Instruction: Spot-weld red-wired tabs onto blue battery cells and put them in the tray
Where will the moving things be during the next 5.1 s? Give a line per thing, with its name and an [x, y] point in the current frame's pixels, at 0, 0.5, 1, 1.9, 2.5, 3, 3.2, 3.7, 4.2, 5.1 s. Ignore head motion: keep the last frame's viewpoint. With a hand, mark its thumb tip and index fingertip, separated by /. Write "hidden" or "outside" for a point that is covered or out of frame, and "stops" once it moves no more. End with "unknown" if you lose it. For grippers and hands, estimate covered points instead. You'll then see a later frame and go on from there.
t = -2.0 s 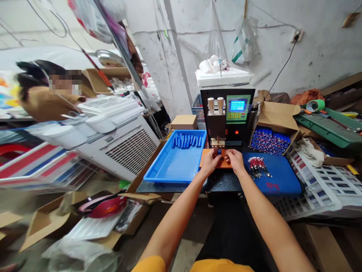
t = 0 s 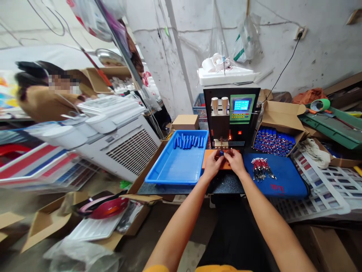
left hand: [224, 156]/[224, 154] [218, 156]/[218, 154] [223, 162]/[223, 163] [224, 161]/[224, 155] [224, 159]/[224, 157] [223, 158]/[224, 155] stops

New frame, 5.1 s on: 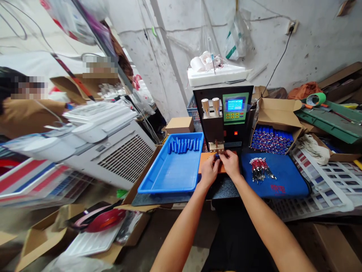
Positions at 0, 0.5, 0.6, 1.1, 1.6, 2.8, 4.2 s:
blue battery cell: [217, 157] [217, 156] [216, 159] [238, 157] [278, 131] hidden hidden
left hand: [218, 160]/[220, 156] [220, 159]/[221, 158] [222, 160]/[222, 161] [241, 156]/[238, 158] [231, 158]/[231, 157] [231, 158]/[231, 157] [234, 174]/[235, 175]
right hand: [220, 154]/[220, 156] [226, 155]/[224, 160] [228, 161]/[227, 161] [242, 162]/[240, 156] [277, 130]/[278, 129] unknown

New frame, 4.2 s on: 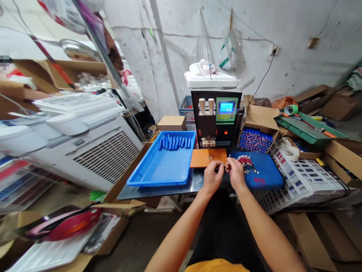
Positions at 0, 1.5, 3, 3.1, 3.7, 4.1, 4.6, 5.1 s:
red-wired tab: [225, 166] [221, 161] [212, 149] [212, 148] hidden hidden hidden hidden
left hand: [223, 165]/[224, 167] [188, 145]/[185, 147] [211, 155]/[212, 151] [211, 155]/[212, 151] [210, 155]/[212, 151] [210, 155]/[211, 151] [210, 156]/[211, 153] [207, 162]/[206, 159]
right hand: [228, 158]/[228, 162] [219, 160]/[218, 163] [211, 148]/[211, 150] [211, 148]/[211, 150] [211, 148]/[211, 150] [210, 149]/[210, 150] [212, 150]/[212, 152] [212, 151]/[213, 155]

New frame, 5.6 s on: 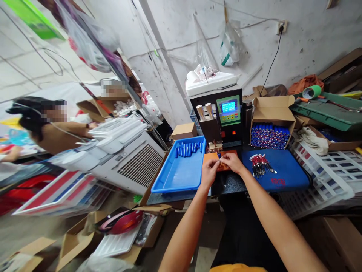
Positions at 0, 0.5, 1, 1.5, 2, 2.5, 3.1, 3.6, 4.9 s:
blue battery cell: [219, 154] [219, 156] [217, 157] [217, 156] [217, 155] [217, 155] [216, 155] [216, 156] [279, 127]
left hand: [220, 162]/[220, 163] [223, 166]/[224, 157] [220, 158]/[220, 156] [220, 158]/[221, 156] [220, 157]/[221, 153] [220, 157]/[220, 153] [219, 157]/[220, 154] [219, 157]/[220, 154] [232, 158]/[231, 156]
right hand: [220, 160]/[222, 161] [226, 154]/[228, 158] [225, 153]/[227, 158] [224, 152]/[226, 157] [221, 151]/[223, 156] [221, 152]/[222, 155] [219, 152]/[220, 155] [219, 152]/[220, 155] [278, 128]/[279, 125]

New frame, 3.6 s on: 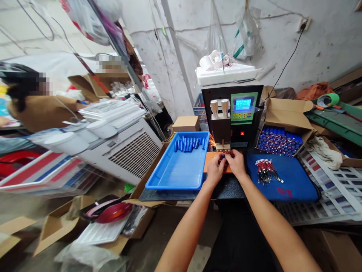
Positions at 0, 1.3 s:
blue battery cell: [222, 156] [294, 134]
left hand: [225, 158]/[226, 155] [239, 161]/[238, 158]
right hand: [226, 153]/[227, 156] [293, 135]/[294, 132]

